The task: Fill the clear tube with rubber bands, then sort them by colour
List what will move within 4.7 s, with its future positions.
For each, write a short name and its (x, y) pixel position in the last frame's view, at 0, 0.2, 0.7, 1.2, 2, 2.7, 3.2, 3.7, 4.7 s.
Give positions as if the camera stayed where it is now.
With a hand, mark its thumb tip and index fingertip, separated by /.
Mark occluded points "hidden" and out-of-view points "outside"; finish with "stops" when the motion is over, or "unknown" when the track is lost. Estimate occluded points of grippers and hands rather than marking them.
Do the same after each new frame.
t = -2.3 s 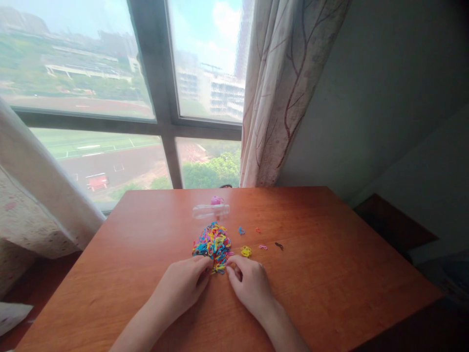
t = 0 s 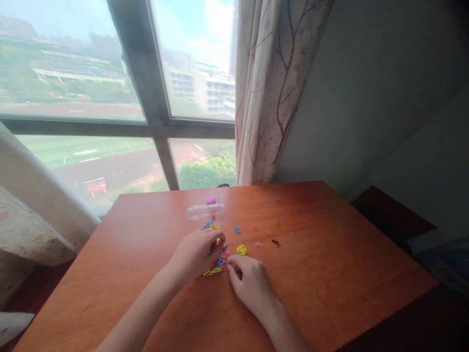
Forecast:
pink rubber band: hidden hidden hidden (221, 267) (223, 264) (228, 255) (260, 244) stops
blue rubber band: hidden hidden (203, 258) (216, 264) (213, 263) (213, 264) (214, 264) (214, 262) (239, 230)
left hand: (219, 245)/(223, 248) (204, 258)/(207, 260) (202, 263)/(204, 267) (211, 273)/(213, 269) (204, 269)/(209, 271) (205, 268)/(210, 270) (204, 268)/(210, 270) (209, 263)/(212, 266) (233, 228)/(234, 229)
right hand: (232, 267)/(226, 271) (229, 269)/(225, 272) (226, 269)/(223, 273) (224, 271)/(220, 273) (227, 269)/(223, 271) (235, 258)/(233, 263) (266, 248)/(264, 253) stops

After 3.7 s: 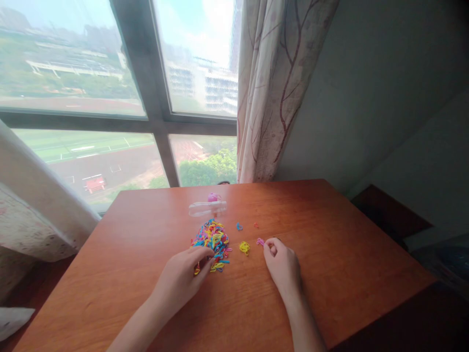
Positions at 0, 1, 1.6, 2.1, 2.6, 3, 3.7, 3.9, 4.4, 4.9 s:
blue rubber band: (216, 258) (241, 227) (243, 231) (243, 231) (243, 231) hidden hidden hidden hidden hidden
blue rubber band: (226, 262) (226, 262) (226, 262) (225, 260) (230, 256) (241, 229) (241, 230) (241, 230) (241, 230) hidden
left hand: (212, 259)/(214, 262) (235, 225)/(236, 226) (217, 245)/(220, 246) (214, 261)/(217, 264) (214, 263)/(218, 267) (212, 267)/(219, 270) (210, 265)/(217, 268) (208, 265)/(215, 267) (207, 266)/(214, 267) (210, 270)/(217, 273)
right hand: (268, 245)/(265, 249) (267, 245)/(265, 251) (243, 256)/(241, 261) (234, 263)/(231, 268) (239, 258)/(236, 262) (247, 230)/(245, 231) (247, 234)/(245, 239) (246, 240)/(242, 243) (227, 269)/(223, 270) (226, 270)/(222, 270)

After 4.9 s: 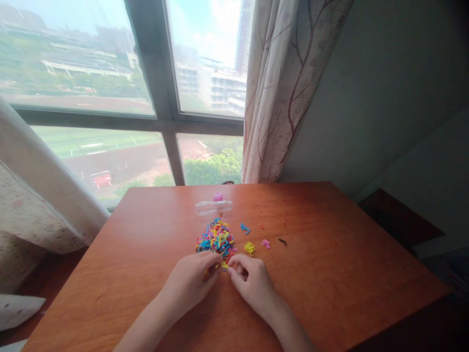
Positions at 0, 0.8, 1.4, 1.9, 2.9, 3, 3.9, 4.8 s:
yellow rubber band: (226, 265) (252, 249) (250, 247) hidden hidden hidden hidden hidden
yellow rubber band: hidden (225, 261) (240, 254) (250, 246) (250, 248) hidden hidden hidden
blue rubber band: hidden hidden hidden hidden (224, 268) (224, 267) (246, 231) (246, 230)
left hand: (215, 269)/(222, 272) (215, 266)/(222, 269) (233, 256)/(234, 261) (248, 249)/(245, 251) (212, 258)/(213, 265) (212, 259)/(213, 265) stops
right hand: (232, 269)/(227, 269) (256, 250)/(255, 253) (253, 265)/(249, 268) (255, 268)/(249, 271) (230, 272)/(227, 274) (231, 272)/(228, 274) (251, 234)/(249, 236) (238, 265)/(233, 266)

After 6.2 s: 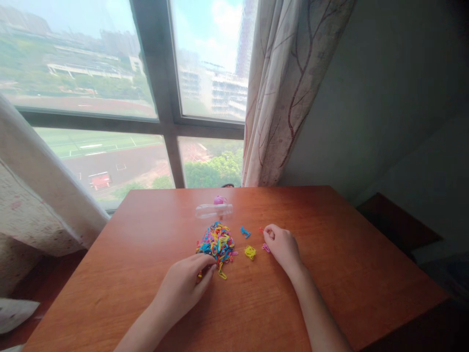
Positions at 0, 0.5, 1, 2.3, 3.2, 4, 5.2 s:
blue rubber band: hidden hidden hidden hidden (213, 259) (225, 268) (248, 234)
left hand: (213, 267)/(216, 273) (212, 266)/(217, 272) (212, 267)/(216, 272) (208, 266)/(214, 263) (209, 267)/(216, 264) (215, 276)/(223, 277) (241, 233)/(241, 236)
right hand: (268, 232)/(266, 236) (268, 235)/(264, 238) (267, 235)/(262, 238) (233, 262)/(229, 260) (234, 271)/(231, 272) (235, 273)/(231, 274) (241, 271)/(238, 275)

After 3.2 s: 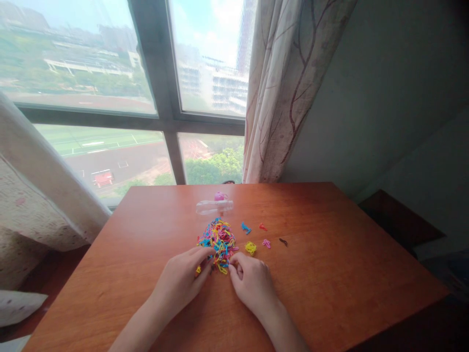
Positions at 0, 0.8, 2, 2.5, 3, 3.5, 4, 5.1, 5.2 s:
blue rubber band: (213, 254) (225, 263) (248, 230) (247, 229) hidden hidden hidden hidden hidden
pink rubber band: (230, 260) (228, 263) (234, 261) (242, 250) (269, 240) (267, 243) (267, 242) hidden hidden
left hand: (209, 262)/(216, 259) (216, 270)/(223, 272) (241, 229)/(241, 232) (225, 242)/(227, 241) (211, 261)/(214, 265) (209, 260)/(212, 264) (210, 263)/(214, 261) (215, 261)/(216, 265) (214, 261)/(215, 264)
right hand: (234, 267)/(231, 268) (235, 268)/(231, 269) (242, 266)/(238, 270) (250, 254)/(248, 259) (273, 243)/(272, 247) (273, 246)/(271, 247) (244, 263)/(240, 263) (238, 269)/(235, 272) (238, 269)/(234, 272)

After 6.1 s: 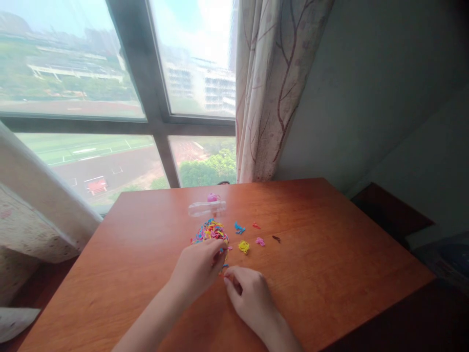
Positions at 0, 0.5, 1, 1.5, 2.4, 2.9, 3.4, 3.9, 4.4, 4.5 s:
yellow rubber band: (226, 253) (245, 246) (244, 246) hidden hidden hidden hidden hidden hidden hidden
red rubber band: (223, 275) (223, 276) (245, 250) (257, 226) (256, 227) hidden hidden hidden hidden hidden
blue rubber band: (226, 266) (226, 266) (226, 266) (226, 266) (226, 266) (224, 268) (240, 239) (239, 229) stops
left hand: (221, 253)/(224, 256) (238, 243)/(240, 246) (214, 254)/(216, 259) (200, 263)/(203, 268) (201, 268)/(205, 270) (205, 271)/(210, 272) stops
right hand: (229, 279)/(225, 284) (230, 281)/(224, 283) (249, 253)/(246, 255) (264, 228)/(262, 230) (236, 259)/(231, 261) (231, 268)/(228, 272) (245, 241)/(242, 244) (244, 229)/(242, 228) (237, 247)/(234, 250) (235, 255)/(231, 258)

